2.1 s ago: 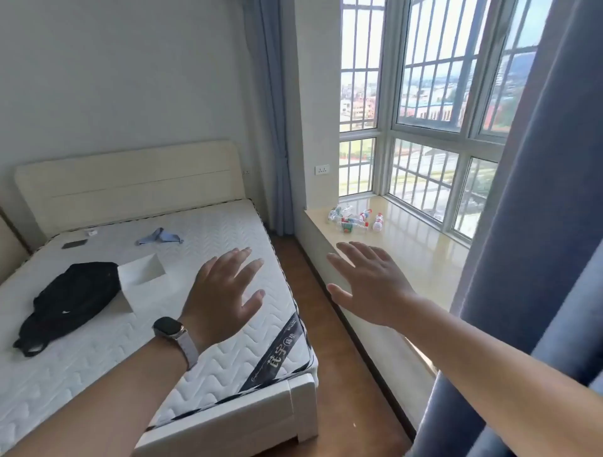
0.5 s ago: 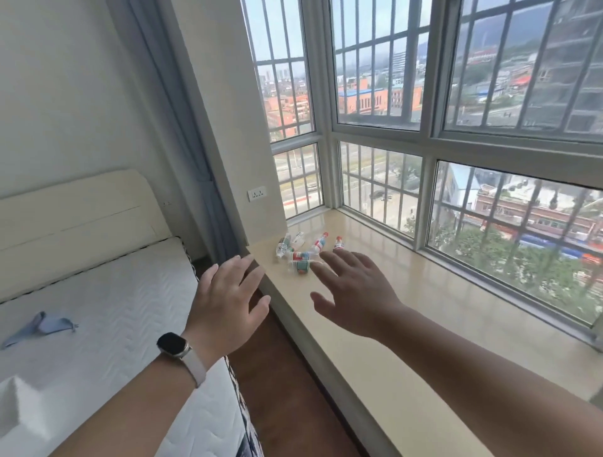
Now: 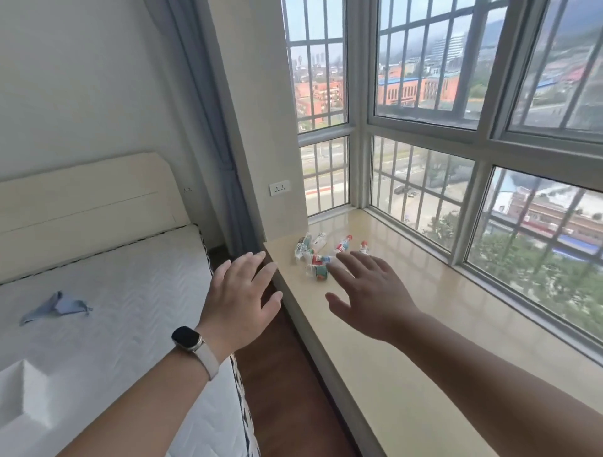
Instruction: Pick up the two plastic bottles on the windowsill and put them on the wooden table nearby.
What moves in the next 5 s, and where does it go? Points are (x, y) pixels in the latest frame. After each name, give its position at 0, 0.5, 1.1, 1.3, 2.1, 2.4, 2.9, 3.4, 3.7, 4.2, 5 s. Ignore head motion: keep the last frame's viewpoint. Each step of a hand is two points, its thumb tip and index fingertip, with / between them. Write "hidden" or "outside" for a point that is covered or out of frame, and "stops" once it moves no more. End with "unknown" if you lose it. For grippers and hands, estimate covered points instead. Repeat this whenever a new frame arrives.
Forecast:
clear bottle with green label: (302, 248) (302, 248) (302, 248) (302, 248) (302, 248) (302, 248) (302, 248) (302, 248) (302, 248) (303, 246) (300, 227)
square bottle with white illustrated label: (318, 243) (318, 243) (318, 243) (318, 243) (318, 243) (318, 243) (318, 243) (318, 243) (318, 243) (317, 243) (316, 229)
left hand: (276, 294)/(269, 271) (259, 241)/(259, 228) (255, 222)/(255, 215) (262, 208)/(261, 202) (297, 197)/(300, 193) (306, 197)/(311, 194) (294, 206)/(300, 207) (296, 224)/(301, 223) (300, 235)/(300, 234) (309, 239)/(302, 243) (304, 227)/(304, 221)
right hand: (330, 295)/(333, 268) (308, 245)/(313, 232) (296, 225)/(301, 216) (296, 214)/(301, 208) (322, 209)/(328, 208) (326, 212)/(334, 213) (305, 210)/(315, 214) (308, 225)/(317, 227) (310, 235)/(323, 236) (312, 237)/(327, 245) (313, 227)/(322, 229)

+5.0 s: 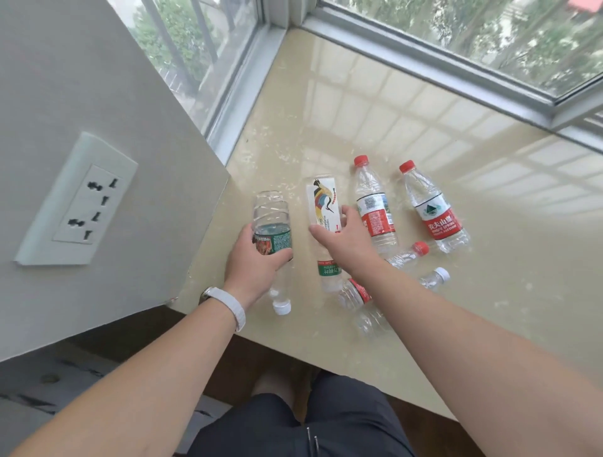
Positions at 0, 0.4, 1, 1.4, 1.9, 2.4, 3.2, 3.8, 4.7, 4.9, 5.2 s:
clear bottle with green label: (274, 249) (304, 226) outside outside hidden outside hidden hidden outside outside outside
square bottle with white illustrated label: (326, 229) (396, 239) outside outside hidden hidden hidden hidden hidden hidden hidden
left hand: (294, 251)/(274, 226) (329, 236)/(290, 188) outside outside unknown
right hand: (314, 229)/(334, 212) (377, 234)/(401, 209) outside unknown

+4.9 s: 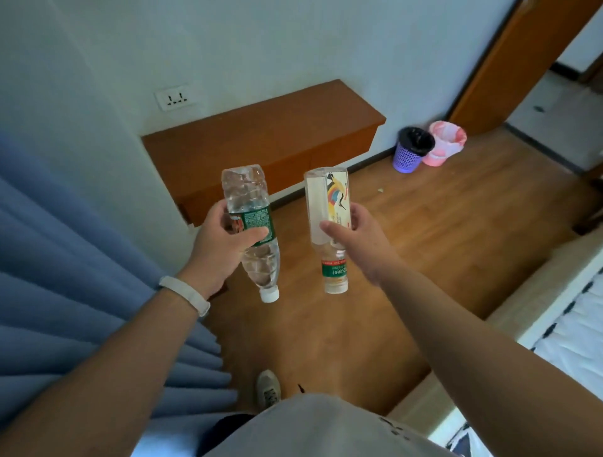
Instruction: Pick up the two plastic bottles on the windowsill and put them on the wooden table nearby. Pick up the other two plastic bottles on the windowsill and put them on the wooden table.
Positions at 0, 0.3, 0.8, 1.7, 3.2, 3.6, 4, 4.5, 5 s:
clear bottle with green label: (253, 232) (235, 200) (237, 167) (248, 120) (205, 150) stops
square bottle with white illustrated label: (331, 227) (306, 196) (292, 147) (295, 96) (233, 126) (233, 126) (238, 116) stops
left hand: (266, 226)/(245, 199) (244, 195)/(228, 170) (249, 154)/(231, 135) (260, 102)/(244, 92) (206, 129)/(195, 131) (197, 130)/(190, 136) (188, 112)/(178, 111) (197, 91)/(180, 85) (203, 99)/(179, 91)
right hand: (321, 222)/(335, 204) (297, 191)/(313, 177) (285, 146)/(293, 138) (288, 97)/(290, 94) (225, 130)/(230, 126) (227, 128)/(233, 120) (229, 104)/(227, 97) (219, 76)/(208, 73) (218, 87)/(197, 88)

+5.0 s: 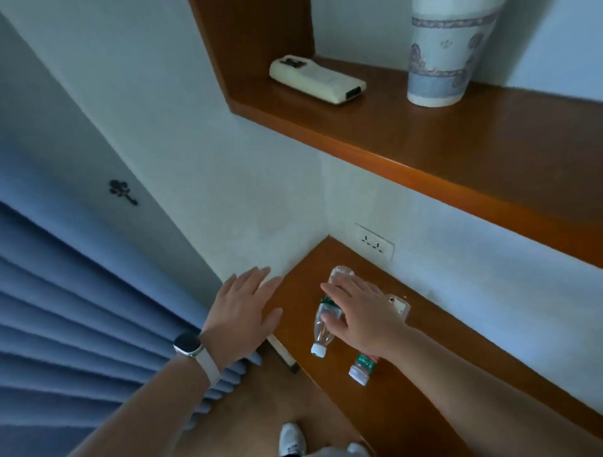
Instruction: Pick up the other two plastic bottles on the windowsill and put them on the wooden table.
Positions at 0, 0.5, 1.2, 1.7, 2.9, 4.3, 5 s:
left hand: (280, 307)/(280, 275) (172, 364)/(167, 334) outside outside outside unknown
right hand: (321, 311)/(321, 281) (208, 346)/(207, 311) outside outside outside outside outside

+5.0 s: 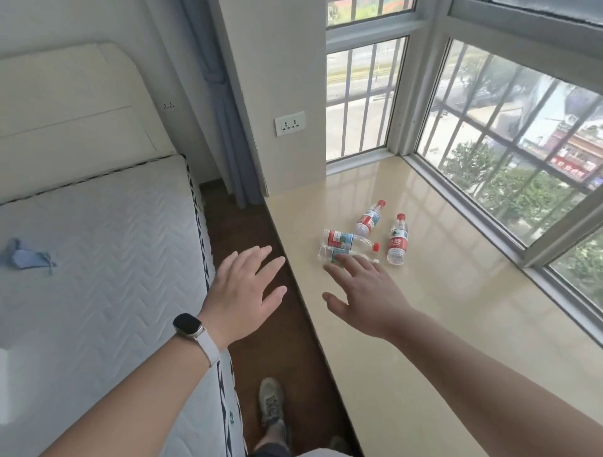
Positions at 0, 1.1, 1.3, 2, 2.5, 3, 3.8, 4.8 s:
red-capped bottle with red label: (347, 241) (347, 241) (347, 241) (347, 241) (347, 241) (347, 241) (347, 241) (334, 185)
clear bottle with green label: (343, 256) (343, 256) (343, 256) (343, 256) (343, 256) (343, 256) (344, 261) (326, 211)
left hand: (279, 287)/(276, 263) (215, 192)/(219, 183) (228, 184)/(232, 176) (298, 146)/(303, 143) (334, 169)/(342, 170) (338, 214)/(344, 217) (341, 242)/(341, 242) (324, 185)/(337, 185)
right hand: (327, 296)/(331, 275) (242, 190)/(254, 182) (254, 186)/(265, 181) (320, 159)/(329, 161) (350, 188)/(362, 196) (341, 235)/(354, 243) (343, 250)/(350, 270) (322, 199)/(339, 222)

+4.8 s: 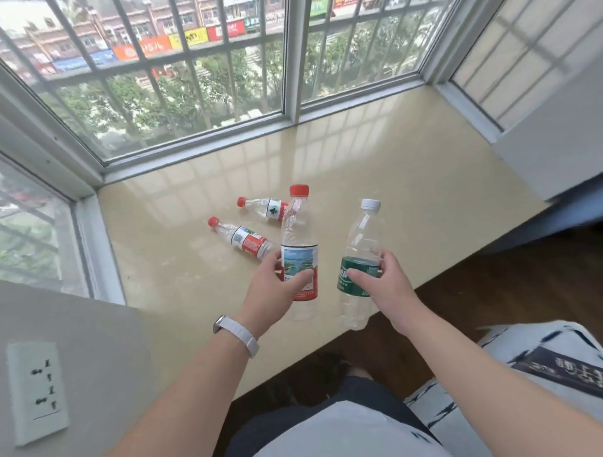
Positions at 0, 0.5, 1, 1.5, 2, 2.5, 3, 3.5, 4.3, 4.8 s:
red-capped bottle with red label: (300, 257) (379, 244) (532, 230) outside outside outside outside outside outside outside
clear bottle with green label: (360, 267) (436, 271) (573, 271) outside outside outside outside outside outside outside
left hand: (310, 270)/(299, 252) (381, 260)/(367, 239) (513, 248)/(497, 228) outside outside outside outside outside outside outside
right hand: (347, 272)/(363, 251) (430, 274)/(440, 254) (565, 269)/(577, 261) outside outside outside outside outside outside outside

